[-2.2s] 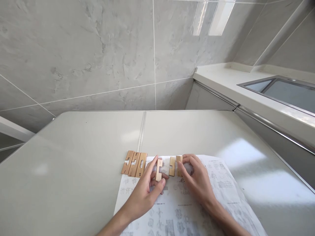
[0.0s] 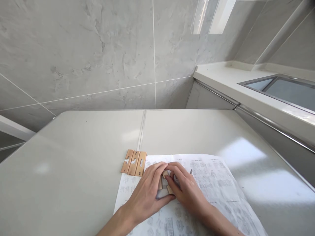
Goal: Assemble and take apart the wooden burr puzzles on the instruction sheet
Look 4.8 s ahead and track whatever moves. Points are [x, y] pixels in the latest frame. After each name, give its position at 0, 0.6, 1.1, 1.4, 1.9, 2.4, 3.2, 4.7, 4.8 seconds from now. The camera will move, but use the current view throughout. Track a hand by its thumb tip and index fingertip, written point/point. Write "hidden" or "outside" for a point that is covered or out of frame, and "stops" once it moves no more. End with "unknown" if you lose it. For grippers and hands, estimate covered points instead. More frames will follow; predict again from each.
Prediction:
light notched wooden block: [160, 182] [150, 179] [141, 177] [135, 175] stops
light notched wooden block: [166, 175] [156, 175] [147, 175] [142, 175] stops
light notched wooden block: [170, 187] [155, 187] [151, 180] [148, 176] stops
brown notched wooden slat: [127, 161] [127, 161] [123, 159] [123, 159] [123, 159] [123, 159] [123, 159] [131, 155] [131, 154]
brown notched wooden slat: [133, 163] [133, 163] [130, 161] [130, 161] [130, 161] [130, 161] [130, 161] [134, 157] [135, 157]
left hand: [173, 196]/[169, 164] [160, 182]/[169, 164] [153, 176]/[165, 167] [161, 200]/[165, 214] [160, 210]/[160, 218] [159, 212]/[159, 220] [162, 205]/[147, 216] [134, 160]/[126, 164] [133, 160]/[125, 162]
right hand: [168, 175]/[161, 170] [169, 183]/[160, 178] [171, 176]/[165, 171] [173, 177]/[165, 177] [179, 196]/[178, 203] [175, 197]/[179, 205] [209, 202]/[200, 210] [217, 168]/[232, 180] [214, 164]/[227, 175]

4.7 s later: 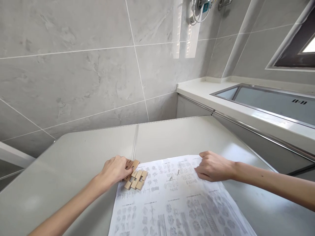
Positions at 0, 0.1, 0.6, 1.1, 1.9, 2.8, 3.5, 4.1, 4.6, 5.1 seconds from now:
brown notched wooden slat: [127, 165] [127, 164] [127, 164] [128, 162] [128, 161] [138, 157] [175, 158] [172, 159] [172, 167] [176, 172]
brown notched wooden slat: [130, 167] [130, 166] [130, 165] [131, 164] [131, 162] [142, 158] [179, 159] [178, 158] [173, 156] [174, 159]
brown wooden slat with oval slot: [134, 167] [134, 167] [134, 166] [134, 166] [134, 164] [146, 158] [183, 159] [183, 159] [181, 162] [185, 169]
left hand: [130, 170]/[123, 173] [129, 170]/[122, 172] [129, 170]/[122, 168] [132, 168]/[123, 164] [130, 167]/[122, 162] [146, 159]/[133, 156] [171, 159]/[166, 162] [171, 165]/[167, 179] [170, 168]/[162, 181] [172, 172]/[163, 184]
right hand: [199, 167]/[210, 175] [196, 164]/[206, 171] [189, 150]/[197, 154] [186, 149]/[194, 153] [177, 160]/[186, 165] [154, 161]/[153, 164] [177, 148]/[172, 148] [178, 148]/[172, 148] [178, 146]/[167, 151] [177, 149]/[167, 154]

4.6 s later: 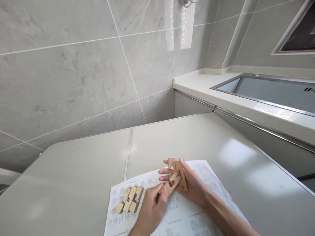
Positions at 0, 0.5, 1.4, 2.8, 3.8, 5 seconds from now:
brown notched wooden slat: [171, 184] [176, 191] [175, 194] [169, 183] [168, 180] [166, 175]
brown notched wooden slat: [172, 169] [173, 174] [174, 179] [172, 177] [166, 187] [165, 179]
brown wooden slat with oval slot: [181, 176] [187, 187] [186, 190] [181, 179] [179, 183] [192, 176]
left hand: [168, 187]/[161, 202] [171, 191]/[162, 206] [175, 194]/[167, 209] [161, 182]/[160, 201] [162, 184]/[169, 197] [163, 182]/[164, 194]
right hand: [177, 157]/[164, 162] [176, 161]/[165, 166] [175, 166]/[169, 179] [177, 179]/[164, 164] [169, 188]/[158, 172] [187, 158]/[184, 167]

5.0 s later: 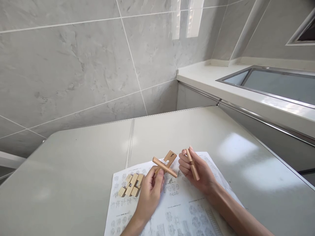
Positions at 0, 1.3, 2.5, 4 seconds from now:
brown notched wooden slat: [166, 164] [180, 189] [182, 190] [192, 188]
brown notched wooden slat: [165, 167] [193, 189] stops
brown wooden slat with oval slot: [192, 165] [186, 188] [187, 190] [193, 198]
left hand: [163, 169]/[163, 181] [180, 190]/[184, 201] [180, 191]/[181, 201] [181, 188]/[184, 197]
right hand: [188, 147]/[185, 157] [177, 171]/[173, 174] [176, 173]/[178, 177] [184, 180]/[189, 184]

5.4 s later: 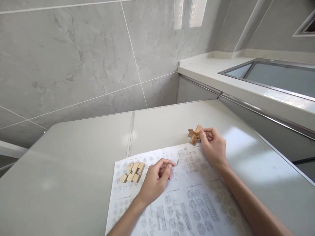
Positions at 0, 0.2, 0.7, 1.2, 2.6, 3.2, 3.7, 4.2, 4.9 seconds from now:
light notched wooden block: [127, 173] [127, 173] [127, 173] [127, 173] hidden [156, 169] [153, 167] [151, 168] [149, 170]
light notched wooden block: [133, 172] [133, 172] [133, 172] [133, 172] [137, 172] [161, 169] stops
light notched wooden block: [139, 172] [139, 172] [139, 172] [139, 172] [142, 171] [167, 168] [167, 168] [168, 161] [167, 176]
left hand: [172, 165]/[176, 168] [173, 166]/[177, 168] [173, 166]/[177, 170] [175, 167]/[177, 172] [151, 183]/[146, 165] [169, 188]/[164, 155] [161, 182]/[158, 158] [164, 185]/[155, 160] [165, 183]/[156, 159]
right hand: [201, 131]/[201, 135] [201, 132]/[200, 136] [205, 133]/[205, 138] [174, 157]/[176, 162] [172, 157]/[178, 164] [171, 158]/[172, 161] [170, 179]/[165, 161] [172, 171]/[164, 153] [178, 196]/[159, 167]

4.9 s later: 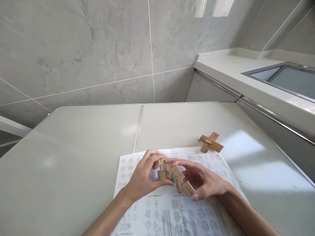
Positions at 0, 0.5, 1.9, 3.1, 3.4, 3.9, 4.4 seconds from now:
light notched wooden block: [161, 170] [169, 170] [169, 168] [170, 180] [169, 174] [169, 175] [163, 159]
light notched wooden block: [169, 172] hidden [177, 161] [178, 174] [171, 172] [172, 171] [162, 157]
light notched wooden block: [183, 181] [181, 193] [167, 172] [175, 179] [172, 183] [173, 184] [165, 164]
left hand: [175, 185]/[168, 158] [181, 201]/[177, 163] [162, 161]/[168, 168] [183, 195]/[180, 167] [173, 175]/[179, 169] [173, 175]/[179, 168] [174, 173]/[164, 153]
right hand: [195, 205]/[171, 168] [204, 227]/[169, 183] [185, 158]/[174, 159] [175, 166]/[181, 174] [174, 172]/[176, 176] [173, 170]/[177, 177] [178, 160]/[175, 164]

